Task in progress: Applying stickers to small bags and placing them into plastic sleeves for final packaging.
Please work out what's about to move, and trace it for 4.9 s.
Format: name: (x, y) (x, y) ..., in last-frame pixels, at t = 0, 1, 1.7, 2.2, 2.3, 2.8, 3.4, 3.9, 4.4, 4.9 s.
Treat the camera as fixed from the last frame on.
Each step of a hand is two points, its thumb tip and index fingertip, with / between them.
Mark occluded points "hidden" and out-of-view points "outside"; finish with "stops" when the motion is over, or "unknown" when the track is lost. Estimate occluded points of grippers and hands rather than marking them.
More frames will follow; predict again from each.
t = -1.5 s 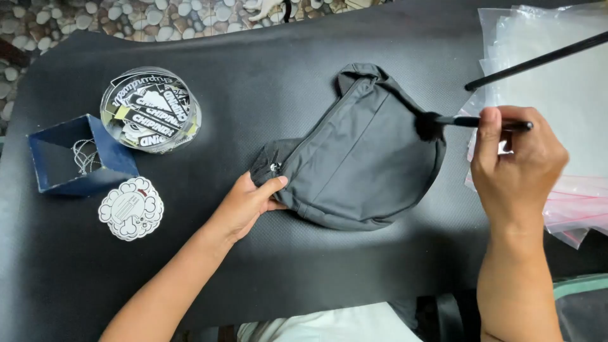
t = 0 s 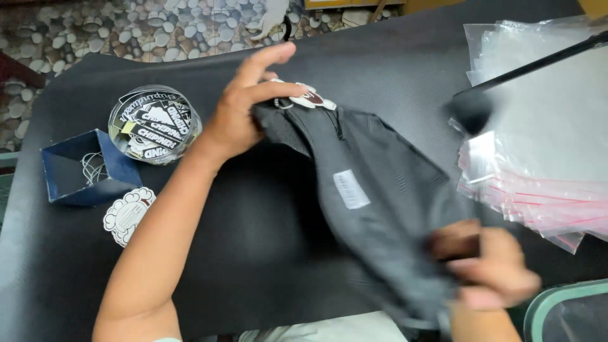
black zippered pouch with skull tag: (375, 199) (327, 191) (329, 185) (328, 187) (327, 186) (330, 186) (330, 187) (331, 187) (334, 187) (344, 203)
black makeup brush: (483, 176) (382, 139) (394, 206) (402, 180) (403, 244) (417, 152) (448, 151) stops
left hand: (293, 106)/(305, 93) (307, 108)/(297, 92) (303, 113)/(297, 90) (304, 113)/(298, 91) (303, 113)/(297, 92) (303, 114)/(298, 92) (303, 113)/(297, 92) (303, 113)/(297, 92) (303, 113)/(297, 92) (305, 136)/(305, 111)
right hand: (462, 300)/(452, 270) (386, 163)/(386, 144) (405, 169)/(393, 191) (409, 173)/(401, 176) (415, 200)/(405, 225) (427, 166)/(426, 158) (451, 169)/(449, 158) (435, 192)/(446, 163) (363, 241)/(369, 197) (389, 235)/(381, 214)

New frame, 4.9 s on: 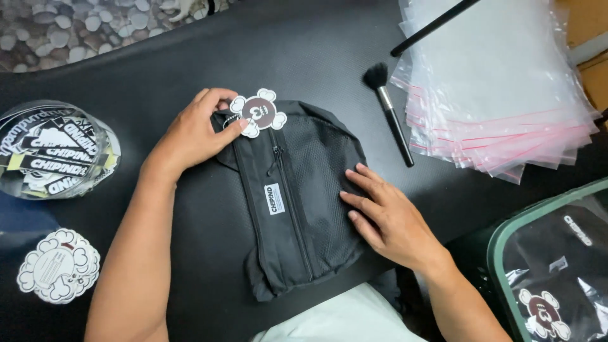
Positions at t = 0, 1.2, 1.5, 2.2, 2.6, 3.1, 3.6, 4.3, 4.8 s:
black zippered pouch with skull tag: (296, 195) (311, 228) (311, 232) (311, 232) (326, 233) (343, 240) (361, 241) (358, 238) (348, 234)
clear plastic zip sleeve: hidden (516, 47) (371, 71) (241, 83) (237, 77) (236, 72) (229, 87) (235, 93) (246, 103)
left hand: (242, 129)/(235, 99) (260, 132)/(262, 126) (243, 107)/(259, 116) (210, 104)/(196, 97) (240, 119)/(236, 93) (247, 135)/(249, 136) (249, 158)/(239, 154) (255, 165)/(248, 165) (257, 171)/(257, 171)
right hand: (351, 215)/(340, 195) (606, 17)/(597, 19) (302, 108)/(288, 89) (354, 145)/(371, 122) (346, 166)/(353, 151) (365, 191)/(367, 171) (397, 209)/(402, 176) (399, 202)/(408, 174) (393, 195)/(401, 168)

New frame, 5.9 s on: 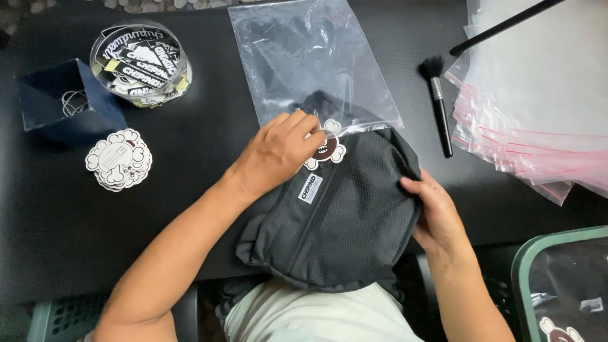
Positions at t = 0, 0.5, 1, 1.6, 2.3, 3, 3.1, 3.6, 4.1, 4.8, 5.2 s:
black zippered pouch with skull tag: (337, 199) (322, 189) (322, 182) (321, 169) (318, 159) (312, 148) (311, 149) (311, 153) (301, 141) (314, 161) (315, 159)
clear plastic zip sleeve: (312, 66) (314, 66) (313, 66) (311, 65) (304, 68) (297, 70) (297, 72) (301, 76) (285, 72) (317, 91) (314, 94)
left hand: (316, 136)/(310, 144) (322, 136)/(330, 126) (339, 131)/(342, 125) (335, 136)/(340, 129) (338, 135)/(350, 129) (352, 128)/(355, 129) (352, 132)/(357, 130) (280, 152)/(288, 140) (272, 158)/(279, 154) (272, 178)/(278, 172) (267, 179)/(271, 171)
right hand: (401, 177)/(395, 165) (390, 160)/(383, 149) (395, 162)/(396, 155) (378, 185)/(410, 153) (366, 196)/(378, 156) (376, 168)/(398, 122) (376, 167)/(394, 115) (375, 175)/(387, 130) (369, 162)/(385, 145) (374, 180)/(402, 153) (351, 250)/(364, 175)

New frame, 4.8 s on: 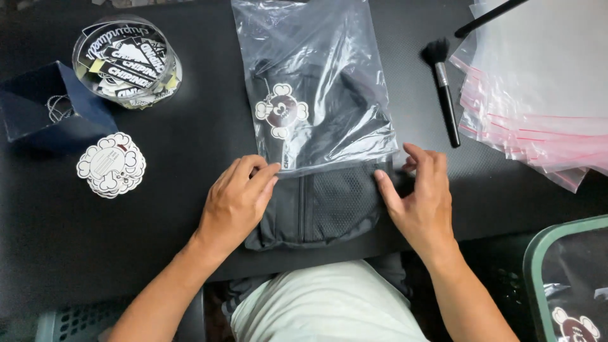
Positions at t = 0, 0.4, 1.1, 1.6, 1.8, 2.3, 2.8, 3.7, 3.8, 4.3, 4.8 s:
black zippered pouch with skull tag: (315, 157) (315, 155) (314, 140) (312, 142) (314, 133) (304, 126) (303, 122) (303, 116) (303, 115) (301, 109) (297, 108)
clear plastic zip sleeve: (315, 84) (313, 87) (309, 83) (309, 92) (310, 88) (298, 88) (293, 89) (299, 95) (298, 94) (298, 92) (293, 95)
left hand: (273, 177)/(279, 171) (267, 179)/(271, 171) (268, 177)/(275, 173) (266, 186)/(271, 183) (264, 184)/(269, 182) (265, 184)/(268, 182) (262, 182)/(263, 178) (261, 186)/(262, 182) (259, 186)/(261, 182) (255, 187)/(261, 183) (253, 181)/(252, 179)
right hand: (379, 175)/(408, 145) (357, 248)/(369, 171) (368, 196)/(391, 134) (357, 208)/(351, 193) (364, 186)/(356, 174) (341, 199)/(334, 178) (318, 184)/(314, 171) (310, 187)/(295, 151) (302, 194)/(279, 164) (301, 176)/(297, 160) (300, 167)/(301, 153)

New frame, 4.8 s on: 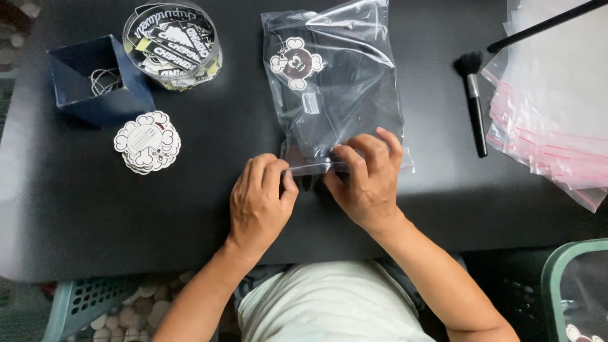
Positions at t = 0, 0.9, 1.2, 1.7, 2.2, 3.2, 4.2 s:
clear plastic zip sleeve: (335, 89) (334, 94) (336, 96) (341, 98) (341, 104) stops
left hand: (286, 170)/(285, 168) (319, 199)/(294, 169) (313, 188)/(307, 174) (303, 177)/(304, 167) (292, 178)/(311, 177) (313, 181)/(316, 180) (305, 169)/(310, 180)
right hand: (331, 161)/(338, 146) (335, 183)/(330, 144) (360, 174)/(359, 154) (360, 169)/(354, 157) (360, 181)/(351, 166) (362, 181)/(353, 171) (341, 83)/(353, 50)

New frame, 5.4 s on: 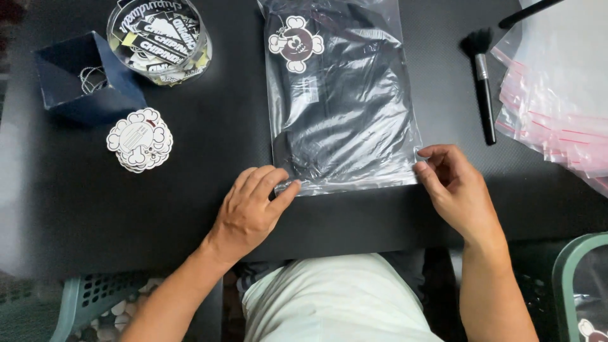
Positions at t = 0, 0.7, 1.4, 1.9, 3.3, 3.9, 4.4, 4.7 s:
clear plastic zip sleeve: (342, 95) (339, 86) (333, 80) (331, 78) (334, 80) (338, 78) (334, 88) (341, 87)
logo sticker with yellow backing: hidden hidden hidden hidden (144, 0) outside (367, 76) (369, 185)
left hand: (283, 190)/(302, 183) (284, 172)/(303, 169) (303, 175)/(299, 171) (299, 173)/(300, 173) (302, 172)/(305, 172) (304, 173)/(304, 169) (307, 177)/(307, 166) (317, 149)/(314, 149)
right hand: (421, 166)/(423, 155) (415, 160)/(412, 153) (185, 51)/(191, 51) (188, 43)/(192, 49) (174, 18)/(168, 11) outside (369, 80)/(389, 53) (383, 205)/(381, 200)

